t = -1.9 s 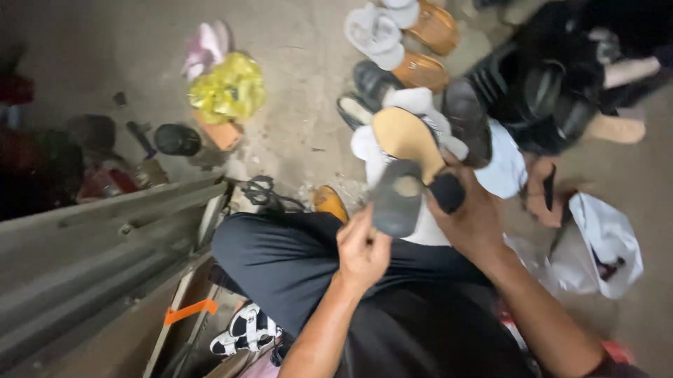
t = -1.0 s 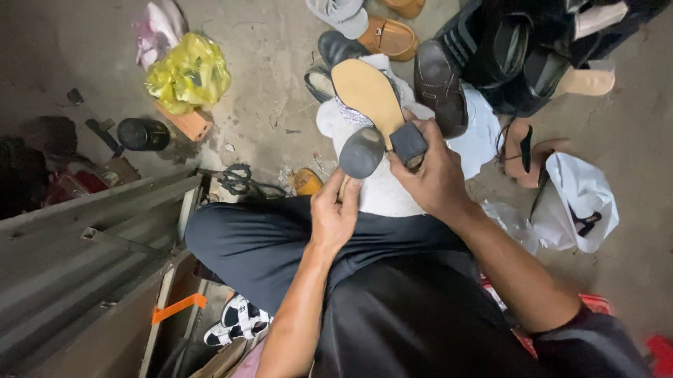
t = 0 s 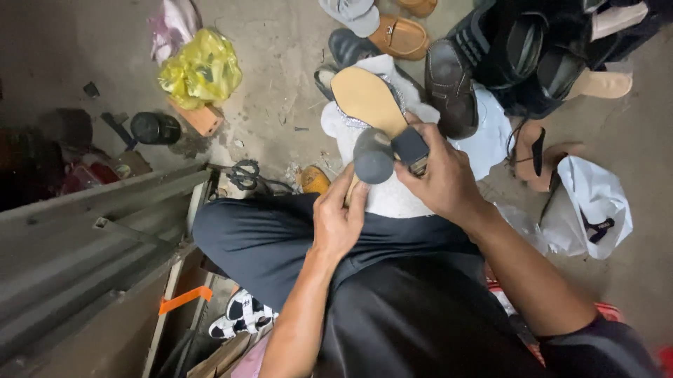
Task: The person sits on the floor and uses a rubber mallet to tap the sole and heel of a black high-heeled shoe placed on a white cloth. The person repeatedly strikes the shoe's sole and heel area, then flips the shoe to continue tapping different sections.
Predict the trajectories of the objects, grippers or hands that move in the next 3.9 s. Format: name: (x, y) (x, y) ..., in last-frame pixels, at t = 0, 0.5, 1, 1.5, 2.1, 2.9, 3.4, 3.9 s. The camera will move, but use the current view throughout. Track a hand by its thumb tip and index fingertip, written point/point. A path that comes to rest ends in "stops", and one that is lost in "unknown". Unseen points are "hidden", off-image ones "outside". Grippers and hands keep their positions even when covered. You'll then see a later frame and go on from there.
rubber mallet with wooden handle: (370, 163) (345, 176) (309, 162) (345, 155) (323, 150) (329, 173) (338, 177) (310, 181)
black block-heeled sandal with tan sole: (379, 116) (379, 136) (391, 165) (406, 155) (408, 170) (405, 191) (412, 192) (411, 175)
left hand: (363, 181)/(356, 159) (330, 192)/(335, 170) (321, 178)/(324, 207) (346, 173)/(353, 175) (349, 162)/(337, 167) (350, 191)/(340, 196) (357, 194)/(346, 199) (340, 202)/(325, 198)
right hand: (393, 166)/(410, 131) (405, 183)/(409, 153) (426, 201)/(422, 171) (424, 188)/(433, 139) (423, 190)/(409, 175) (394, 214)/(392, 187) (389, 216)/(388, 198) (406, 179)/(405, 173)

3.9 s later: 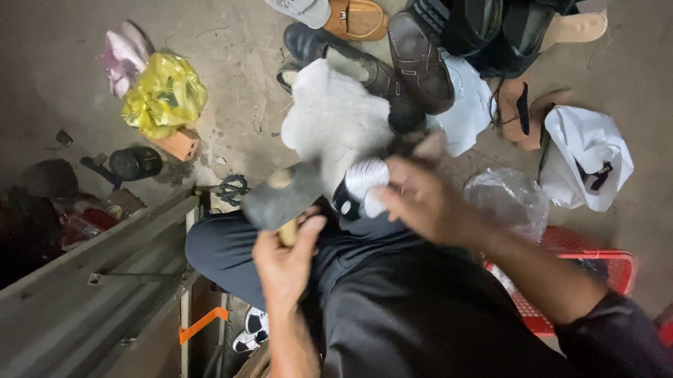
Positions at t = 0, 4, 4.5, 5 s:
rubber mallet with wooden handle: (284, 204) (351, 335) (353, 372) outside
black block-heeled sandal with tan sole: hidden (378, 331) (377, 362) (338, 340)
left hand: (319, 219)/(303, 217) (356, 329)/(357, 338) (358, 368)/(360, 376) outside

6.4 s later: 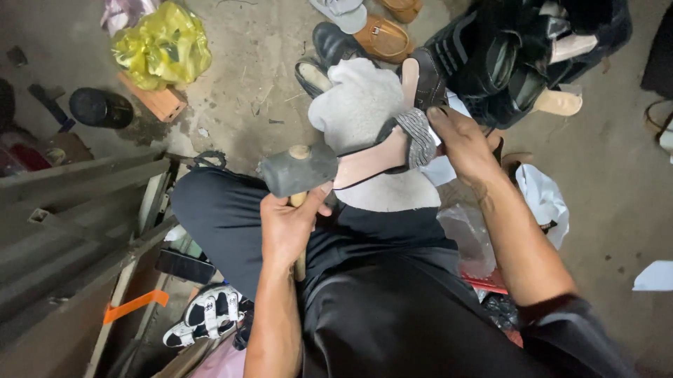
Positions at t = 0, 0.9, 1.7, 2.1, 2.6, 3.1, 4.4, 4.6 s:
rubber mallet with wooden handle: (299, 181) (339, 187) (344, 186) (331, 181) (312, 182) (338, 165) (369, 153) (361, 157)
black block-heeled sandal with tan sole: (383, 153) (398, 149) (400, 147) (405, 154) (410, 104) (389, 115) (382, 101) (382, 95)
left hand: (322, 187)/(323, 191) (357, 198)/(354, 184) (359, 199)/(356, 183) (357, 195)/(355, 200) (336, 200)/(331, 211) (352, 183)/(306, 141) (370, 175)/(346, 133) (360, 177)/(336, 143)
right hand: (429, 108)/(421, 122) (420, 146)/(425, 109) (417, 137)/(431, 107) (409, 197)/(392, 177) (401, 164)/(424, 129) (400, 164)/(427, 123) (389, 145)/(407, 115) (388, 144)/(404, 115)

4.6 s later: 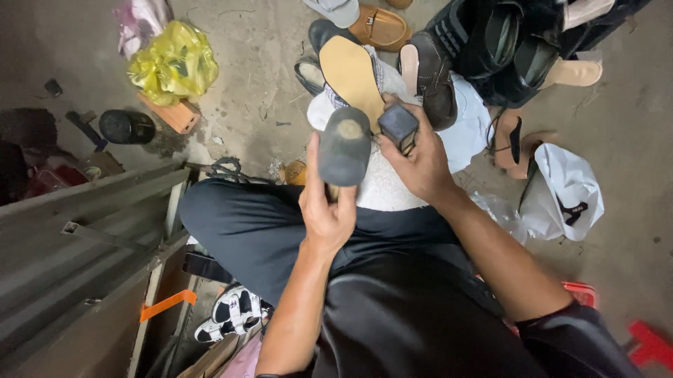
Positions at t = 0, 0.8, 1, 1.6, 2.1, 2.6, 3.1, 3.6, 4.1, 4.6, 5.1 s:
rubber mallet with wooden handle: (344, 153) (326, 139) (342, 140) (305, 156) (324, 134) (323, 121) (327, 131) (332, 150) (338, 143) (332, 146) (338, 154)
black block-heeled sandal with tan sole: (363, 90) (363, 98) (362, 109) (393, 124) (394, 134) (399, 139) (410, 126) (410, 127) (392, 119) (377, 111) (369, 120)
left hand: (347, 174)/(317, 142) (333, 160)/(323, 154) (335, 160)/(331, 166) (310, 188)/(313, 196) (328, 159)/(326, 163) (319, 137)/(321, 142) (330, 150)/(330, 148) (330, 172)/(332, 170) (341, 167)/(335, 173) (328, 167)/(324, 185) (337, 175)/(336, 180)
right hand: (374, 139)/(387, 108) (376, 139)/(396, 114) (376, 146)/(394, 125) (408, 166)/(423, 140) (413, 172)/(427, 148) (431, 174)/(431, 144) (442, 136)/(469, 95) (423, 92)/(427, 97) (392, 82)/(398, 80) (352, 76)/(375, 52) (351, 94)/(359, 60)

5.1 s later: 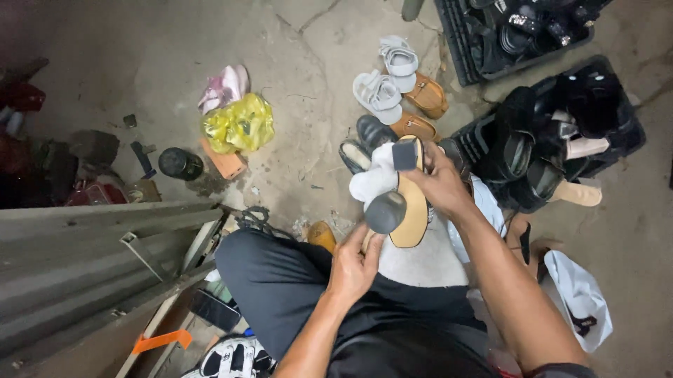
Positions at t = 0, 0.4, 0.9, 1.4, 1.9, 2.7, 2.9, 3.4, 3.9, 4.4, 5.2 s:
rubber mallet with wooden handle: (383, 217) (345, 218) (332, 220) (337, 210) (337, 201) (345, 194) (335, 191) (342, 200) (342, 195) (350, 205) (343, 188)
black block-heeled sandal with tan sole: (410, 195) (375, 198) (366, 196) (379, 197) (385, 206) (388, 208) (389, 209) (395, 229) (395, 228) (397, 230) (383, 203)
left hand: (379, 234)/(376, 239) (341, 240)/(345, 228) (327, 237)/(329, 251) (331, 226)/(335, 242) (333, 216)/(338, 235) (347, 211)/(350, 203) (336, 213)/(329, 226) (341, 218)/(340, 235) (343, 223)/(343, 223) (346, 224)/(348, 233) (338, 207)/(332, 204)
right hand: (400, 172)/(409, 148) (358, 167)/(360, 151) (350, 173)/(345, 149) (360, 175)/(356, 148) (367, 172)/(363, 148) (375, 174)/(370, 145) (376, 182)/(379, 140) (380, 206)/(372, 159) (378, 205)/(371, 159) (382, 203)/(377, 161) (374, 167)/(375, 139)

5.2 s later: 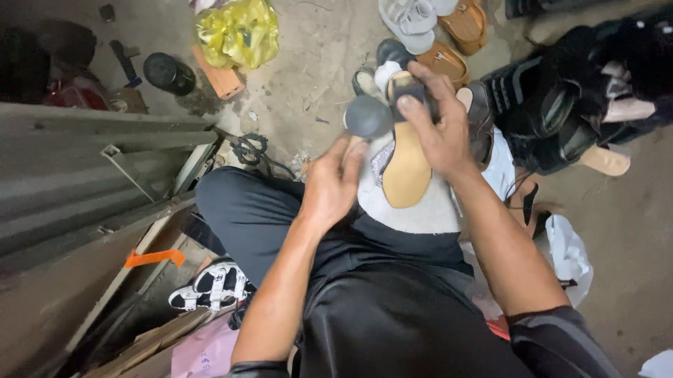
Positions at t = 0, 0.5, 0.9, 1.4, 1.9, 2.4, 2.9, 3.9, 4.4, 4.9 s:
rubber mallet with wooden handle: (365, 123) (363, 130) (351, 126) (382, 135) (373, 119) (371, 127) (379, 136) (383, 160) (382, 141) (381, 146)
black block-heeled sandal with tan sole: (407, 147) (402, 146) (409, 152) (422, 128) (421, 131) (418, 137) (438, 114) (446, 119) (463, 135) (449, 149)
left hand: (357, 145)/(348, 141) (353, 149)/(361, 151) (345, 149)/(351, 166) (368, 159)/(362, 155) (373, 154)/(366, 160) (369, 157)/(366, 161) (372, 167)/(365, 159) (374, 183)/(364, 156) (374, 167)/(366, 140) (376, 165)/(368, 161)
right hand: (406, 102)/(411, 66) (404, 106)/(414, 69) (411, 110)/(422, 72) (419, 77)/(449, 39) (419, 80)/(447, 40) (413, 88)/(439, 39) (439, 63)/(475, 28) (487, 75)/(519, 54) (514, 133)/(528, 109) (480, 168)/(498, 155)

